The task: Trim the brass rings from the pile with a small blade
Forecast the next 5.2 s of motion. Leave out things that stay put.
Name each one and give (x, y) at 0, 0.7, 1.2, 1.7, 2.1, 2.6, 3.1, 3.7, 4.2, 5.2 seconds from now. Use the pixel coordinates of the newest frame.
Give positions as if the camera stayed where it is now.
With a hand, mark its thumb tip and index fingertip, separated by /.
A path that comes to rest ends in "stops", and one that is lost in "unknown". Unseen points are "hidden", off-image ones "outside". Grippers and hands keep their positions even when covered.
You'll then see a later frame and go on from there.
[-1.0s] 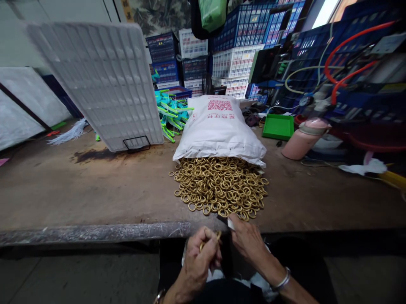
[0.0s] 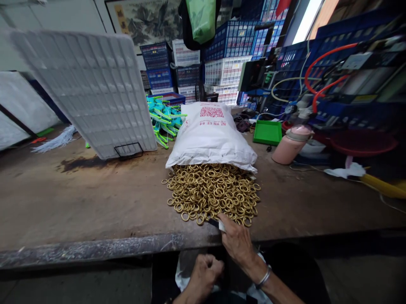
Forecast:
small blade with white handle: (219, 225) (225, 227) (222, 230) (224, 230) (215, 240) (216, 228) (228, 224) (222, 227) (221, 231) (211, 201)
brass ring: hidden (212, 228) (210, 235) (212, 236) (207, 239) (203, 247) (199, 250) hidden hidden (194, 261)
brass ring: hidden hidden hidden hidden hidden (217, 220) (216, 225) (208, 227) (210, 230) (201, 243)
right hand: (230, 231)/(218, 218) (216, 224)/(221, 237) (212, 228)/(216, 237) (216, 229)/(218, 239) (224, 244)/(216, 242) (225, 232)/(217, 222) (221, 222)/(218, 225) (212, 225)/(216, 234) (216, 230)/(217, 239) (216, 205)/(216, 201)

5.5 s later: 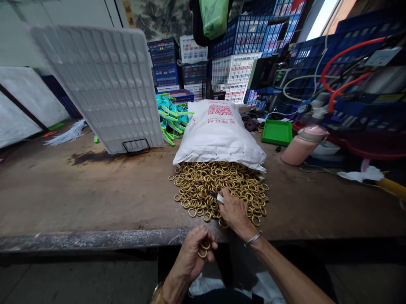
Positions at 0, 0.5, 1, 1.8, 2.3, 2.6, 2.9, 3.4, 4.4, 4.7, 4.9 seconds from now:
small blade with white handle: (218, 197) (218, 221) (225, 220) (226, 229) (219, 230) (229, 220) (221, 225) (228, 221) (229, 212) (226, 213) (220, 216)
brass ring: hidden (209, 219) (213, 223) (213, 228) (212, 233) (194, 249) (193, 251) (200, 249) hidden hidden hidden
brass ring: hidden hidden hidden hidden hidden (223, 223) (222, 224) (220, 227) (213, 219) hidden hidden
brass ring: hidden hidden hidden hidden hidden hidden hidden hidden hidden (219, 209) (210, 215)
left hand: (207, 228)/(210, 237) (212, 217)/(213, 221) (215, 225)/(218, 235) (209, 224)/(207, 233) (209, 230)/(207, 241) (196, 225)/(200, 235) (196, 228)/(198, 230) (205, 229)/(206, 236) (211, 214)/(212, 222) (209, 216)/(210, 223) (210, 219)/(214, 224)
right hand: (222, 199)/(222, 196) (220, 219)/(216, 217) (215, 221)/(219, 232) (219, 227)/(219, 235) (225, 237)/(218, 236) (229, 224)/(225, 224) (224, 227)/(223, 225) (224, 220)/(226, 226) (215, 214)/(219, 223) (216, 211)/(216, 214) (213, 214)/(214, 219)

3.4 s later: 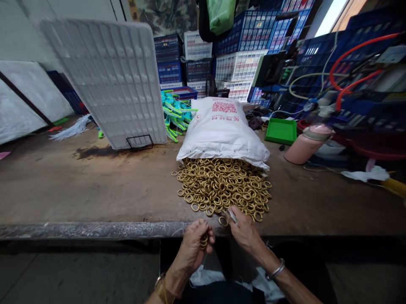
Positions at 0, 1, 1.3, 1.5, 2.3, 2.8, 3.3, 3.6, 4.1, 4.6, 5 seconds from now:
small blade with white handle: (231, 215) (233, 207) (229, 207) (224, 210) (225, 209) (226, 203) (227, 206) (219, 215) (218, 215) (217, 214) (220, 213)
brass ring: (223, 221) (216, 213) hidden hidden hidden hidden hidden hidden hidden hidden hidden
brass ring: hidden hidden (223, 203) (213, 209) (212, 208) (215, 211) (215, 211) (214, 214) (212, 214) (211, 214) (214, 216)
left hand: (208, 221)/(209, 229) (215, 208)/(215, 216) (213, 210)/(213, 217) (214, 213)/(217, 218) (213, 213)/(217, 214) (214, 211)/(215, 214) (215, 211)/(213, 217) (214, 210)/(213, 215) (213, 212)/(212, 217) (211, 213)/(211, 216) (209, 214)/(209, 220)
right hand: (227, 214)/(228, 220) (219, 208)/(222, 217) (220, 206)/(219, 209) (216, 208)/(217, 213) (214, 207)/(219, 216) (216, 204)/(217, 213) (219, 205)/(221, 217) (225, 222)/(218, 221) (227, 222)/(217, 218) (227, 222)/(218, 218) (224, 218)/(220, 218)

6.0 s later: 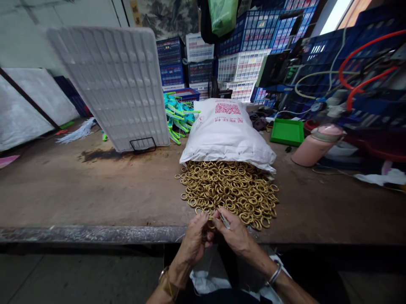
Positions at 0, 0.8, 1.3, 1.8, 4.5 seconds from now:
small blade with white handle: (224, 220) (225, 216) (226, 217) (228, 215) (241, 227)
left hand: (208, 214)/(212, 218) (210, 216)/(210, 219) (214, 218)/(212, 223) (217, 222)/(216, 222) outside
right hand: (214, 218)/(216, 224) (215, 213)/(217, 218) (217, 216)/(216, 221) (217, 215)/(216, 218) (239, 227)/(238, 231)

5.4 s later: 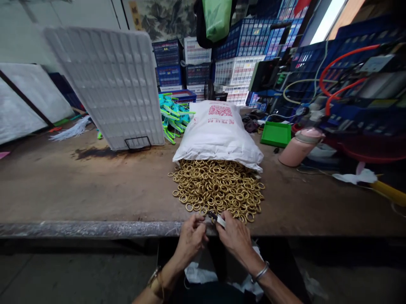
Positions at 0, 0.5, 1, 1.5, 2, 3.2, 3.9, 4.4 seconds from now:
small blade with white handle: (218, 220) (223, 226) (228, 223) (223, 227) (220, 226) (215, 215) (221, 212) (222, 214)
brass ring: (207, 220) (214, 222) (217, 221) (216, 222) (213, 223) (200, 229) hidden hidden
left hand: (205, 224)/(205, 219) (216, 224)/(218, 229) (219, 224)/(219, 233) (217, 220)/(218, 228) (216, 222)/(217, 230) (201, 214)/(203, 222) (210, 213)/(213, 225) (207, 211)/(210, 220)
right hand: (221, 221)/(221, 221) (219, 224)/(219, 227) (219, 219)/(221, 227) (227, 233)/(220, 232) (227, 232)/(219, 229) (223, 218)/(216, 213) (213, 210)/(215, 221) (215, 210)/(215, 219)

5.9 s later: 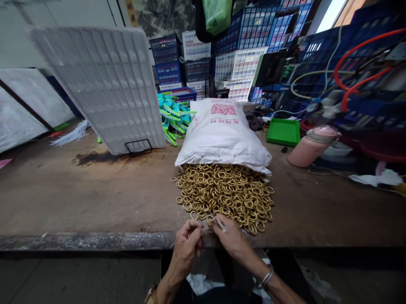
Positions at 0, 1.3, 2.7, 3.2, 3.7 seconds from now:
small blade with white handle: (220, 224) (221, 234) (209, 225) (224, 224) (223, 225)
brass ring: (211, 222) (214, 230) (193, 249) hidden hidden
brass ring: hidden hidden (212, 218) (210, 229) (211, 232)
left hand: (202, 227)/(202, 229) (212, 229)/(212, 234) (196, 231)/(196, 237) (209, 227)/(209, 231) (210, 231)/(211, 239)
right hand: (214, 224)/(215, 229) (223, 236)/(218, 240) (221, 230)/(212, 224) (212, 225)/(217, 235) (213, 225)/(217, 235)

